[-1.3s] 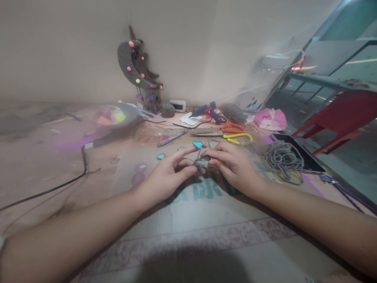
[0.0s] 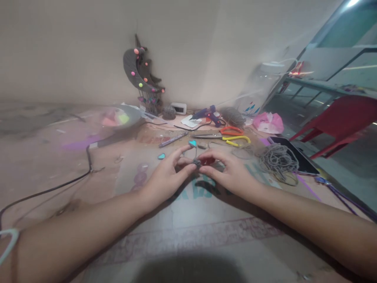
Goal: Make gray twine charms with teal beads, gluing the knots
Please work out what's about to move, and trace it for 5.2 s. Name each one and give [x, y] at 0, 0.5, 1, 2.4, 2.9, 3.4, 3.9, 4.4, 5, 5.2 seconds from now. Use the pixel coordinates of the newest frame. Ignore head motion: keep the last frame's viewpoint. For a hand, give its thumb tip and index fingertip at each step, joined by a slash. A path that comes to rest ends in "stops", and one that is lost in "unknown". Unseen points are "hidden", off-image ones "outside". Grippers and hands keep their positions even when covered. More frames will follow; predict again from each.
left hand: [196, 164]/[192, 147] [192, 156]/[188, 166] [195, 164]/[200, 158] [198, 166]/[197, 167] [195, 163]/[196, 154] [195, 165]/[201, 160] [196, 165]/[199, 166] [197, 165]/[198, 166] [199, 165]/[201, 164] [199, 165]/[199, 168]
right hand: [201, 166]/[199, 162] [204, 165]/[205, 166] [204, 166]/[206, 170] [201, 164]/[203, 168] [201, 167]/[203, 169] [201, 168]/[203, 171] [200, 167]/[202, 170] [200, 168]/[201, 173] stops

